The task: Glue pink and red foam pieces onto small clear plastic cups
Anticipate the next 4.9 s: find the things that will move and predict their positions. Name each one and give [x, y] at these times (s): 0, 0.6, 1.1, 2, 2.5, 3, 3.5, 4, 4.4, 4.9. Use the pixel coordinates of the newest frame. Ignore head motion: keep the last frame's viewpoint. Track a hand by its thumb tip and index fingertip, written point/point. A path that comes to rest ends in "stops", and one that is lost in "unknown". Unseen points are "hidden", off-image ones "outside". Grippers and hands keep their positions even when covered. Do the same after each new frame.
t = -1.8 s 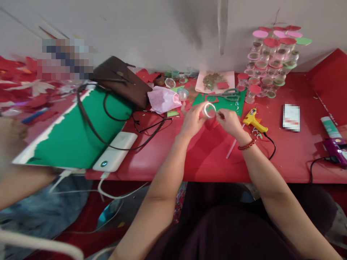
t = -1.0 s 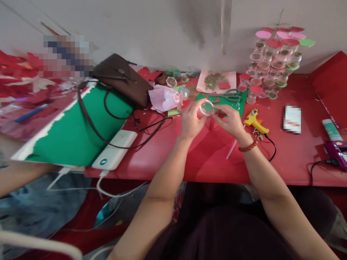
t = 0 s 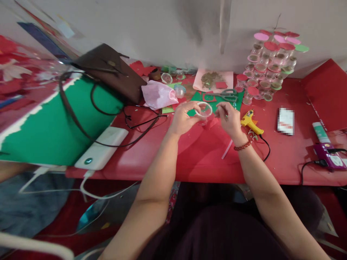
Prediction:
left hand: [206, 115]/[200, 115] [205, 114]/[206, 110] [207, 114]/[207, 112] [208, 113]/[205, 114] stops
right hand: [218, 107]/[214, 110] [210, 114]/[205, 116] [209, 117]/[203, 119] [210, 115]/[204, 116] [210, 118]/[204, 118] [211, 120]/[207, 124] [209, 118]/[205, 116] stops

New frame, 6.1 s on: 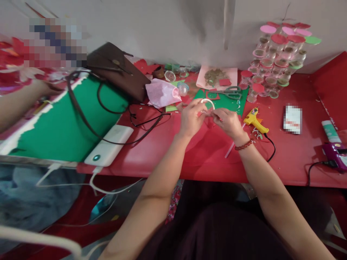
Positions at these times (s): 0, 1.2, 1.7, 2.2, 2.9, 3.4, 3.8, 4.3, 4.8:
right hand: [215, 116]/[209, 116] [213, 113]/[208, 112] [217, 109]/[211, 109] [219, 106]/[214, 107] [216, 113]/[209, 113] [213, 115]/[208, 117] [214, 112]/[209, 113] [225, 102]/[221, 105] [222, 111]/[217, 114]

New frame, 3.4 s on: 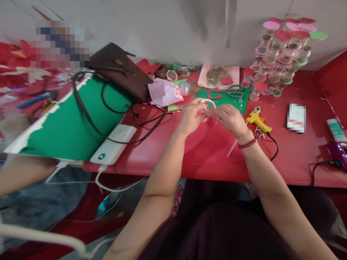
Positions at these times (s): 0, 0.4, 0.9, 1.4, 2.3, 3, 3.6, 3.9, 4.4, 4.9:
small clear plastic cup: [208, 108] [207, 108] [205, 105] [208, 103] [213, 114] [215, 118] stops
right hand: [214, 115]/[209, 116] [216, 111]/[210, 112] [226, 100]/[222, 104] [224, 109]/[218, 113] [216, 108]/[211, 105] [219, 113]/[213, 114] [217, 111]/[211, 111] [215, 114]/[210, 112] [216, 113]/[211, 116] [217, 111]/[212, 114]

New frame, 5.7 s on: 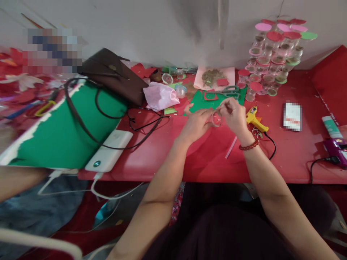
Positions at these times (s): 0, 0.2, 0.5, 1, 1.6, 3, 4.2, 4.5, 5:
small clear plastic cup: [216, 119] [215, 118] [214, 117] [214, 118] [213, 118] [209, 111] [211, 117] stops
left hand: [213, 121]/[216, 114] [215, 120]/[215, 111] [214, 121]/[214, 111] [212, 122]/[215, 112] [208, 120]/[215, 112] [208, 115]/[209, 104] [211, 115]/[214, 108] stops
right hand: [220, 106]/[217, 109] [226, 100]/[222, 106] [216, 108]/[212, 103] [216, 108]/[212, 112] [216, 108]/[216, 112] [220, 108]/[214, 110] [219, 106]/[219, 112] stops

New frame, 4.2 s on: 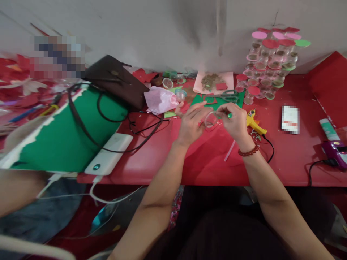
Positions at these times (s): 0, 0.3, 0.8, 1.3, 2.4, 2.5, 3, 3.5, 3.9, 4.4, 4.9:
small clear plastic cup: [210, 121] [210, 120] [210, 120] [208, 114] [211, 122] stops
left hand: [210, 118]/[213, 111] [210, 119]/[213, 112] [211, 118]/[213, 110] [209, 117]/[208, 106] [217, 124]/[213, 115] [217, 124]/[213, 115] [218, 124]/[211, 113] [217, 124]/[212, 114] stops
right hand: [218, 110]/[217, 115] [218, 110]/[217, 116] [218, 110]/[217, 115] [222, 106]/[218, 111] [215, 118]/[213, 122] [215, 119]/[213, 123] [214, 115]/[210, 116] [216, 115]/[213, 119] [215, 115]/[213, 119] [215, 117]/[214, 120] [216, 117]/[215, 120]

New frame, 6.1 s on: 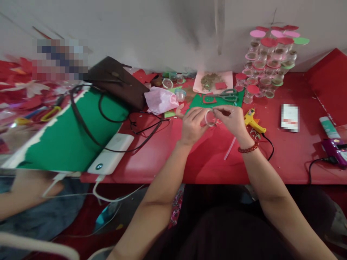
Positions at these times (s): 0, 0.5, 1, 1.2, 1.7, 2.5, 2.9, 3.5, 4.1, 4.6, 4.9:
right hand: [213, 111]/[210, 111] [215, 114]/[211, 113] [220, 104]/[221, 110] [216, 107]/[218, 109] [213, 111]/[211, 113] [218, 113]/[214, 115] [216, 112]/[213, 115] [221, 107]/[218, 110] [215, 110]/[212, 112] [217, 115]/[212, 118] [217, 113]/[214, 115]

